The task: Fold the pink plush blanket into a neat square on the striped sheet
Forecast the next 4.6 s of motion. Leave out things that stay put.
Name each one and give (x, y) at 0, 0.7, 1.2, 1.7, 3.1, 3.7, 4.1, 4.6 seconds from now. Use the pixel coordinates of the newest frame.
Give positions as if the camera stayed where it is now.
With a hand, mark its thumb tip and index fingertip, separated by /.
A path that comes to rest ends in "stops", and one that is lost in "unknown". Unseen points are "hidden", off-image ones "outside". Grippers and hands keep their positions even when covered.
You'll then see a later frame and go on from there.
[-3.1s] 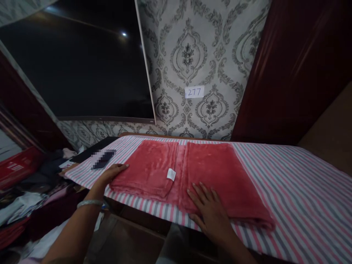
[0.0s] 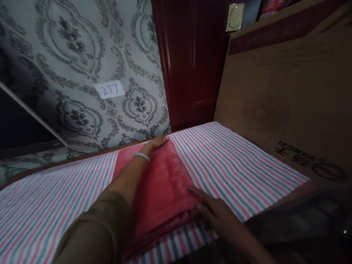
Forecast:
pink plush blanket: (157, 191) (152, 193) (155, 195) (155, 195) (156, 193) (151, 190) (153, 189) (149, 188)
left hand: (169, 136)/(167, 138) (145, 158)/(141, 151) (145, 158)/(140, 151) (143, 157)/(140, 150) (134, 166)/(133, 158) (139, 201)/(139, 183) (149, 201)/(141, 181) (142, 210)/(137, 189)
right hand: (196, 202)/(188, 187) (155, 165)/(158, 154) (148, 150)/(151, 144) (154, 151)/(157, 145) (161, 150)/(163, 143) (148, 189)/(147, 174) (169, 179)/(169, 166) (149, 199)/(147, 181)

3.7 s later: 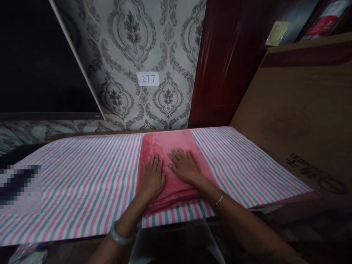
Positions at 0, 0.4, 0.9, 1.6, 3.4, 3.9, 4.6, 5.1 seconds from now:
pink plush blanket: (172, 167) (173, 167) (173, 164) (173, 164) (164, 183) (162, 180) (159, 159) (159, 162)
left hand: (162, 173)/(162, 160) (170, 174)/(163, 159) (167, 178)/(163, 163) (166, 187)/(164, 171) (148, 206)/(150, 195) (141, 194)/(137, 183) (125, 159)/(121, 155) (151, 149)/(148, 140)
right hand: (170, 165)/(168, 155) (187, 162)/(186, 152) (173, 171)/(171, 158) (208, 174)/(205, 166) (197, 142)/(197, 143) (187, 145)/(190, 146) (192, 154)/(194, 151) (161, 147)/(160, 139)

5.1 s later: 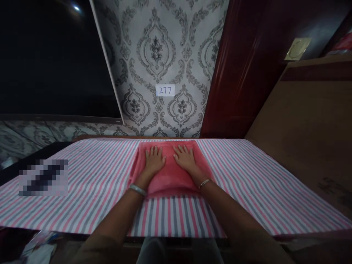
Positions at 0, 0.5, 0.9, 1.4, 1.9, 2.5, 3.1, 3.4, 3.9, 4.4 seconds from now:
left hand: (164, 155)/(161, 146) (164, 158)/(159, 149) (156, 161)/(150, 154) (175, 196)/(178, 177) (154, 179)/(155, 169) (135, 169)/(128, 166) (140, 171)/(136, 165) (137, 175)/(131, 167) (137, 178)/(137, 170) (135, 177)/(130, 167)
right hand: (174, 154)/(173, 146) (176, 156)/(178, 148) (177, 155)/(179, 148) (167, 157)/(165, 150) (168, 174)/(167, 163) (215, 170)/(212, 165) (207, 171)/(205, 166) (208, 176)/(207, 169) (211, 177)/(208, 170) (211, 178)/(210, 169)

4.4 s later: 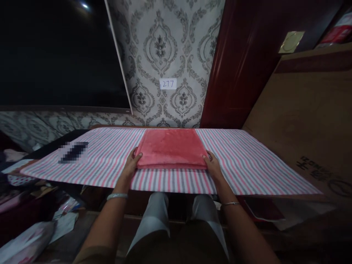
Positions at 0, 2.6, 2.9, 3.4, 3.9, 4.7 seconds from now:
pink plush blanket: (171, 148) (170, 149) (171, 150) (170, 154) stops
left hand: (143, 153)/(138, 147) (141, 153)/(139, 148) (141, 153)/(140, 149) (133, 158)/(135, 156) (135, 155)/(134, 159) (139, 155)/(136, 162)
right hand: (203, 155)/(204, 150) (202, 155)/(203, 153) (204, 156)/(205, 152) (199, 155)/(202, 147) (171, 165)/(171, 155) (160, 165)/(155, 159)

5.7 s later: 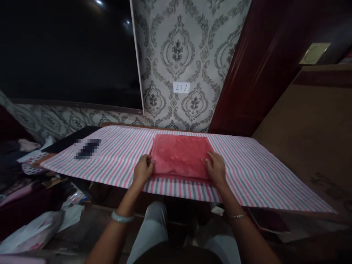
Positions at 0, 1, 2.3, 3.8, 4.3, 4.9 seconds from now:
left hand: (153, 161)/(152, 160) (154, 159)/(150, 161) (154, 161)/(149, 164) (167, 158)/(162, 148) stops
right hand: (207, 159)/(205, 153) (222, 165)/(219, 168) (220, 166)/(222, 172) (197, 163)/(199, 154) (194, 146)/(195, 140) (193, 144)/(194, 139)

